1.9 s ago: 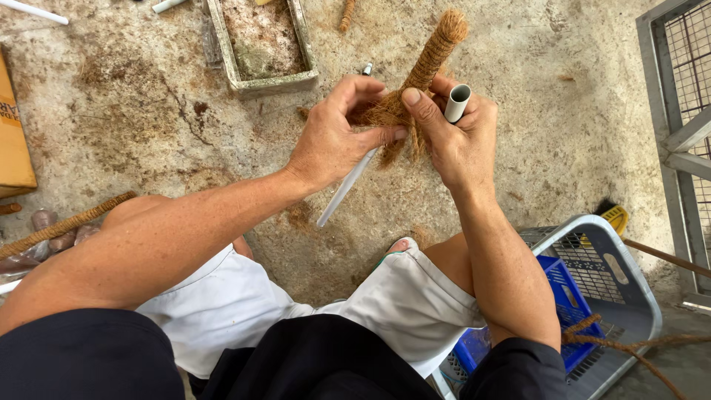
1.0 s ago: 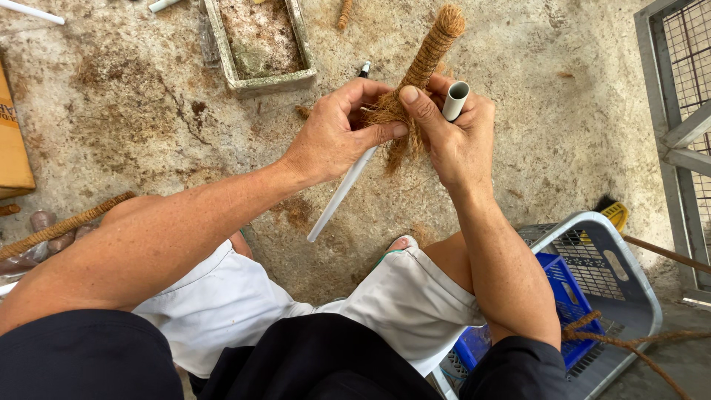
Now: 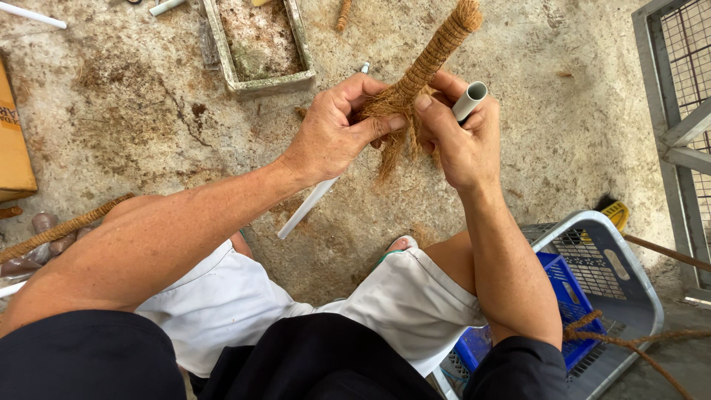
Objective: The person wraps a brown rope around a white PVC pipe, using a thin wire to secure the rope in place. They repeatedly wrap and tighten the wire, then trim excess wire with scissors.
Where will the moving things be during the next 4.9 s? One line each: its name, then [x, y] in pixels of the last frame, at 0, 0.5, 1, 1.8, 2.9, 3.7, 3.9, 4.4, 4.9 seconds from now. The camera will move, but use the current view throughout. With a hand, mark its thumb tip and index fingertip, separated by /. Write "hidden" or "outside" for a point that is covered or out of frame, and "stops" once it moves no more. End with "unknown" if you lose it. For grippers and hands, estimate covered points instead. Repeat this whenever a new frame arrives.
short gray pipe spool of thin black wire: [467, 103] [453, 114] [451, 120] [461, 113] [451, 118] [455, 122] [454, 121] [462, 111] [464, 112]
left hand: [402, 122]/[403, 99] [398, 124]/[396, 93] [402, 125]/[394, 91] [400, 130]/[397, 103] [386, 119]/[396, 97] [392, 122]/[403, 100] [393, 123]/[402, 102] [394, 109]/[401, 72] [389, 113]/[389, 91]
right hand: [422, 98]/[416, 78] [394, 111]/[422, 123] [398, 114]/[420, 114] [397, 116]/[421, 118] [396, 108]/[413, 97] [399, 109]/[417, 87] [398, 109]/[418, 89] [414, 101]/[420, 84] [399, 111]/[411, 92]

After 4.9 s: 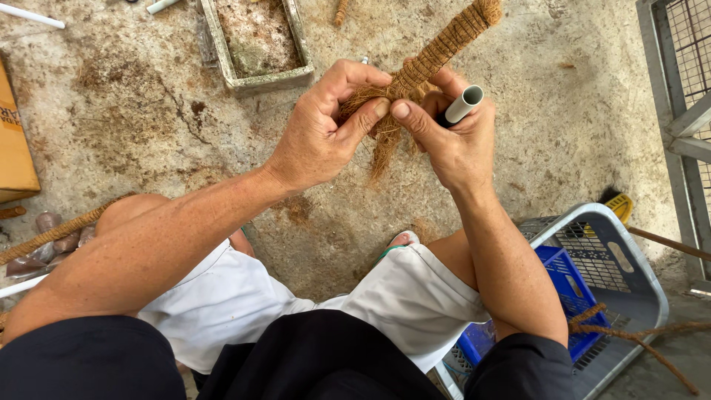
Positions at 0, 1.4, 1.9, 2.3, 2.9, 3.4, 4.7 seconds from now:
long white PVC pipe wrapped in brown coir rope: [394, 90] [400, 88] [392, 88] [388, 93] [372, 75] [361, 71] [371, 89]
short gray pipe spool of thin black wire: [462, 107] [442, 117] [465, 108] [455, 117] [417, 152] [388, 164] [373, 203]
left hand: [385, 109]/[385, 86] [382, 107]/[386, 100] [377, 100]/[376, 96] [380, 109]/[380, 84] [372, 88]/[368, 61] [368, 90]/[361, 60] [372, 111]/[365, 82]
right hand: [395, 106]/[408, 87] [402, 103]/[422, 88] [416, 99]/[410, 98] [415, 99]/[416, 98] [380, 133]/[404, 141] [367, 151]/[399, 161] [359, 174]/[393, 186]

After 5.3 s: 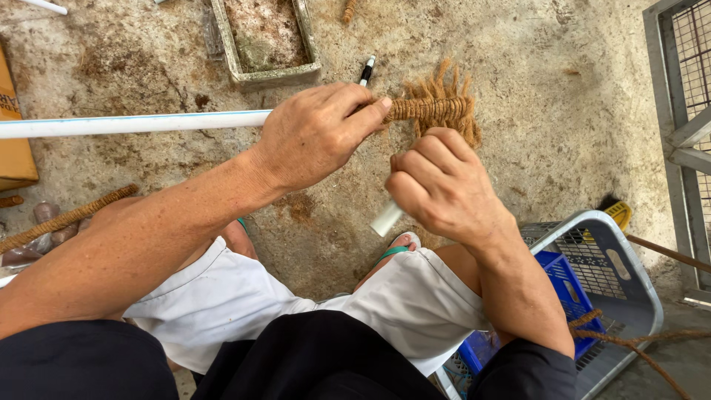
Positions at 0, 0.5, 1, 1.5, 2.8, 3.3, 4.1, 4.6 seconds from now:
long white PVC pipe wrapped in brown coir rope: [389, 110] [393, 114] [386, 145] [398, 183] [388, 99] [375, 90] [396, 155] [400, 192]
short gray pipe spool of thin black wire: [390, 216] [405, 227] [441, 205] [474, 157] [410, 177] [372, 203] [426, 201] [465, 161]
left hand: [375, 121]/[387, 101] [371, 126]/[393, 107] [379, 162]/[390, 148] [380, 194]/[399, 185] [390, 117]/[386, 91] [374, 108]/[371, 81] [381, 163]/[380, 148] [389, 206]/[398, 182]
right hand: [394, 186]/[403, 182] [401, 157]/[415, 187] [411, 154]/[434, 172] [423, 168]/[455, 166] [379, 155]/[404, 164] [379, 186]/[388, 182] [399, 171]/[427, 179] [417, 177]/[452, 171]

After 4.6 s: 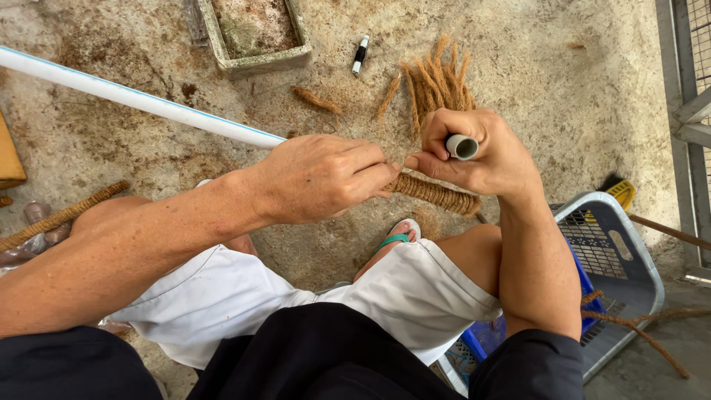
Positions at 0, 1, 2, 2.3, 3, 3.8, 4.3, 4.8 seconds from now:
long white PVC pipe wrapped in brown coir rope: [393, 181] [379, 98] [346, 55] [354, 63] [374, 130] [386, 178] [380, 76] [392, 82]
short gray pipe spool of thin black wire: [461, 147] [438, 132] [370, 198] [366, 212] [401, 209] [479, 121] [459, 152] [484, 104]
left hand: [382, 196]/[391, 171] [370, 117]/[377, 93] [347, 70]/[332, 53] [352, 79]/[341, 62] [362, 135]/[355, 134] [379, 192]/[373, 183] [377, 95]/[372, 73] [392, 102]/[384, 80]
right hand: [411, 164]/[447, 158] [396, 123]/[411, 129] [359, 175]/[388, 180] [367, 191]/[377, 186] [383, 154]/[406, 169] [418, 136]/[454, 136] [408, 118]/[434, 136] [438, 99]/[430, 48]

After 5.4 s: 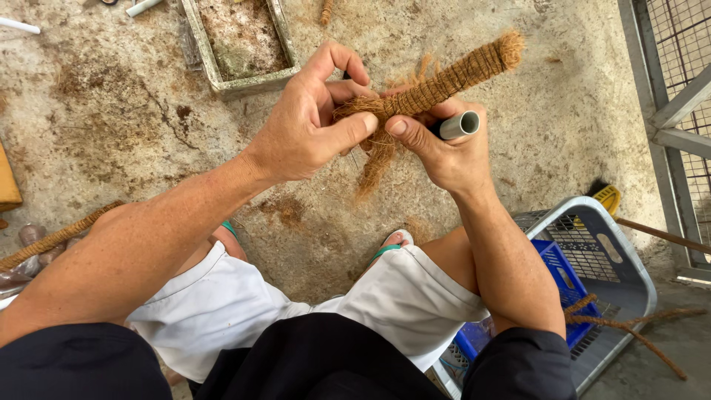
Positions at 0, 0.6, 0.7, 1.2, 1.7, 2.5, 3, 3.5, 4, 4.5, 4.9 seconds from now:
long white PVC pipe wrapped in brown coir rope: [384, 108] [387, 93] [385, 92] [386, 94] [386, 93] [385, 91] [387, 89] [397, 78] [402, 79] [406, 76] [408, 72]
short gray pipe spool of thin black wire: [457, 127] [453, 120] [449, 120] [454, 121] [456, 119] [456, 119] [456, 114] [464, 100] [465, 90] [466, 80] [470, 80]
left hand: [367, 123]/[357, 89] [393, 131]/[374, 85] [401, 144]/[376, 86] [382, 127]/[370, 95] [383, 119]/[376, 90] [378, 112]/[369, 67] [379, 109]/[377, 96] [384, 98]/[383, 77] [394, 89]/[390, 74] [394, 87]/[401, 68] [404, 91]/[407, 75]
right hand: [388, 123]/[390, 96] [396, 96]/[420, 128] [391, 98]/[414, 127] [394, 100]/[418, 129] [396, 99]/[409, 116] [397, 95]/[415, 124] [399, 88]/[420, 124] [413, 74]/[409, 99] [417, 65]/[412, 97] [420, 59]/[411, 80] [423, 58]/[415, 88]

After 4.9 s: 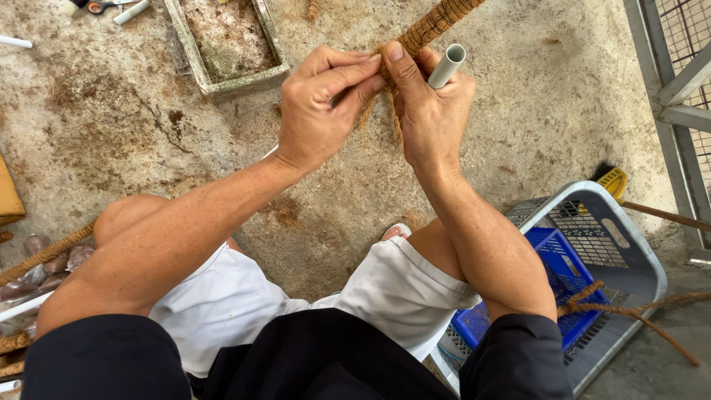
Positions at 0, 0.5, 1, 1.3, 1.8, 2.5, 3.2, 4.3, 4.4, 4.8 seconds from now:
long white PVC pipe wrapped in brown coir rope: [384, 63] [380, 59] [380, 63] [380, 60] [387, 61] [391, 60] [380, 64] [376, 74] stops
short gray pipe spool of thin black wire: [446, 67] [447, 62] [442, 63] [454, 67] [461, 78] [463, 73] [470, 88] [424, 122] [427, 123] [445, 123]
left hand: [383, 83]/[384, 66] [375, 77]/[376, 42] [373, 78]/[377, 59] [375, 81]/[360, 26] [379, 82]/[376, 55] [385, 83]/[384, 65] [360, 71]/[368, 66] [358, 78]/[362, 84] [358, 77]/[365, 79] [363, 83]/[355, 88]
right hand: [396, 48]/[393, 79] [398, 46]/[396, 76] [394, 48]/[386, 68] [401, 51]/[402, 83] [406, 55]/[419, 94] [411, 49]/[413, 82] [412, 80]/[404, 65] [371, 94]/[383, 83] [371, 95]/[385, 81] [393, 94]/[394, 89]

